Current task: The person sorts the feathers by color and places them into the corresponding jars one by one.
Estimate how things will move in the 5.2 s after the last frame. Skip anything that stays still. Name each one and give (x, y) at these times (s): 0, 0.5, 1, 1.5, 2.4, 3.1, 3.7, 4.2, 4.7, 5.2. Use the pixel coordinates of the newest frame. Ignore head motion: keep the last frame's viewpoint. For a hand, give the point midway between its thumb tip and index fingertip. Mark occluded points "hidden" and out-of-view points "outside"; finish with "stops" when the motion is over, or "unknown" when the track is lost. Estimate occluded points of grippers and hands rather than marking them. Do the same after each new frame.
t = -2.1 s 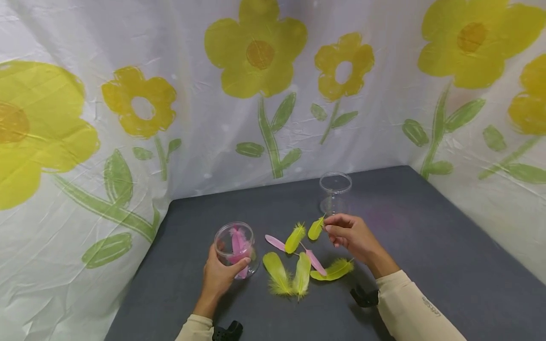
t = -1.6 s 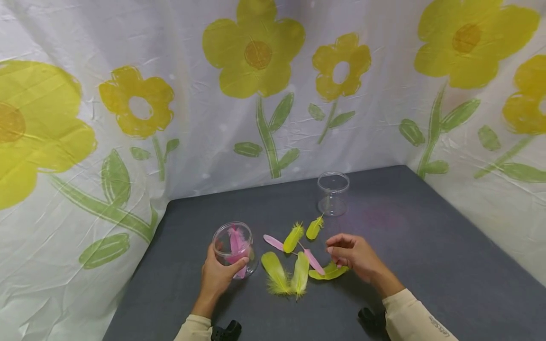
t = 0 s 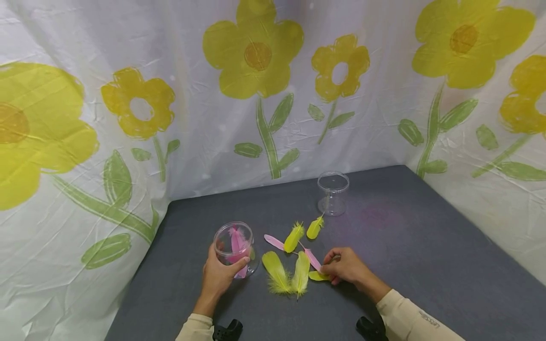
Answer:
pink feather: (312, 260) (315, 256) (326, 239) (319, 212) (279, 200) (247, 220) (238, 232) (238, 239) (238, 241) hidden
right hand: (316, 267) (321, 259) (334, 229) (330, 200) (289, 187) (256, 204) (243, 217) (238, 227) (237, 229) (248, 211)

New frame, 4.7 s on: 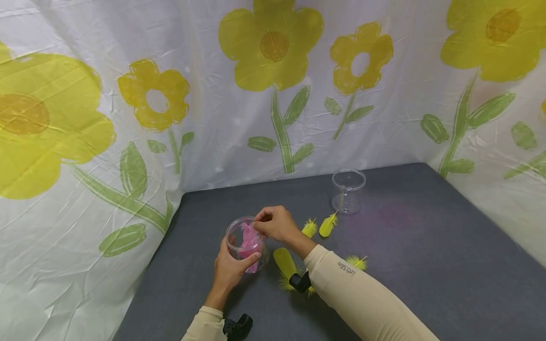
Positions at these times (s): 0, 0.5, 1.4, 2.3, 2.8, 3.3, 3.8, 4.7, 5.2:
right hand: (249, 225) (260, 207) (301, 203) (309, 223) (308, 232) (305, 240) (302, 250) stops

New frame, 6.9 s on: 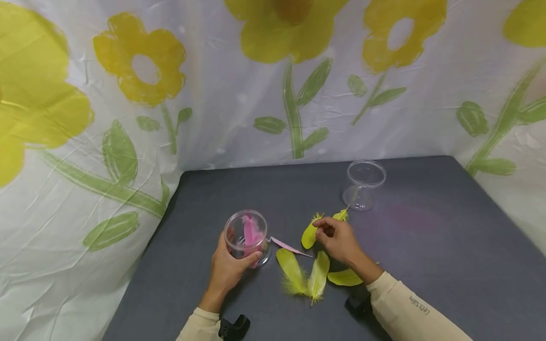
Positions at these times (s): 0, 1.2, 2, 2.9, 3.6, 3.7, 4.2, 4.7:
pink feather: (288, 246) (287, 231) (273, 213) (240, 230) (244, 237) (247, 237) hidden hidden
right hand: (309, 230) (302, 243) (296, 211) (252, 217) (243, 225) (243, 224) (250, 214) (285, 200)

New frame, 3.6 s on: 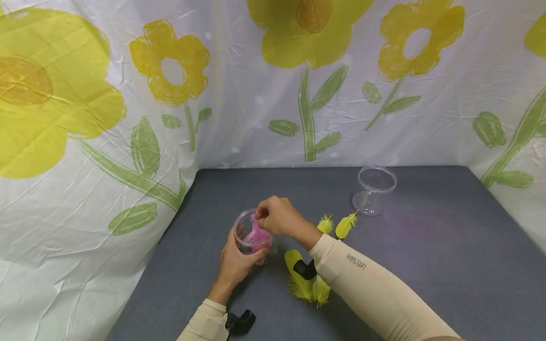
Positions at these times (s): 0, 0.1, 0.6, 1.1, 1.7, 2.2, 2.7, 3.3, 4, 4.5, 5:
clear plastic jar with pink feathers: (254, 236) (255, 236) (256, 237) (259, 230) (269, 215) (276, 201) (280, 190) stops
clear plastic jar: (374, 190) (374, 190) (374, 190) (374, 190) (374, 190) (374, 190) (374, 190) (374, 192) (379, 198) (394, 217) (402, 237)
long curved yellow feather: (354, 279) (354, 279) (354, 279) (354, 279) (354, 279) (354, 279) (354, 279) (354, 279) (360, 272) (363, 267) (363, 267)
left hand: (249, 235) (249, 235) (249, 235) (252, 227) (262, 213) (268, 200) (273, 189) (273, 187) (274, 186) (269, 193) (268, 206)
right hand: (253, 221) (253, 221) (261, 211) (295, 200) (351, 189) (384, 187) (384, 188) (371, 186) (377, 193) (392, 213) (400, 232)

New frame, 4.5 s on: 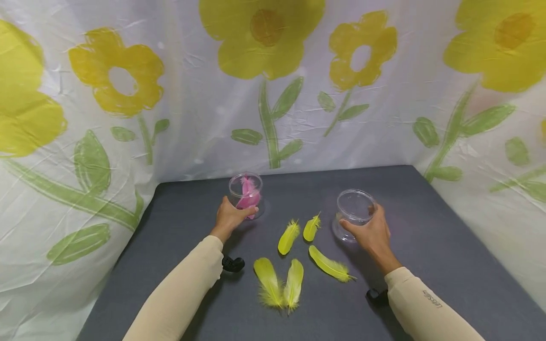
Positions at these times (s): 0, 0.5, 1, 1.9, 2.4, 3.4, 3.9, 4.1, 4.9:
clear plastic jar: (353, 215) (361, 235) (365, 241) (365, 242) (366, 242) (360, 238) (354, 237) stops
long curved yellow feather: (329, 265) (329, 265) (329, 265) (329, 265) (330, 267) (316, 214) (334, 217) (342, 224) (348, 247)
left hand: (236, 201) (234, 215) (266, 213) (306, 242) (308, 249) (296, 199) (314, 198) (322, 204) (339, 220)
right hand: (352, 212) (359, 229) (361, 234) (361, 236) (360, 236) (360, 236) (352, 236) stops

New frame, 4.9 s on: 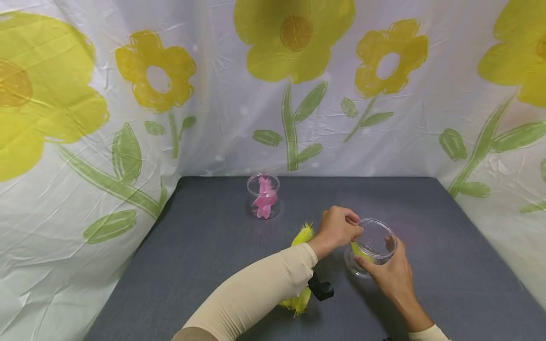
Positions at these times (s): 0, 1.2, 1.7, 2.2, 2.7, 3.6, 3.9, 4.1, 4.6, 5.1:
broad fluffy yellow feather: (278, 283) (278, 283) (278, 283) (278, 283) (275, 284) (282, 288) (282, 288) (283, 288) (286, 276) (306, 241)
left hand: (355, 227) (305, 210) (275, 229) (268, 249) (267, 256) (266, 249) (270, 261) (271, 264) (270, 252) (284, 220)

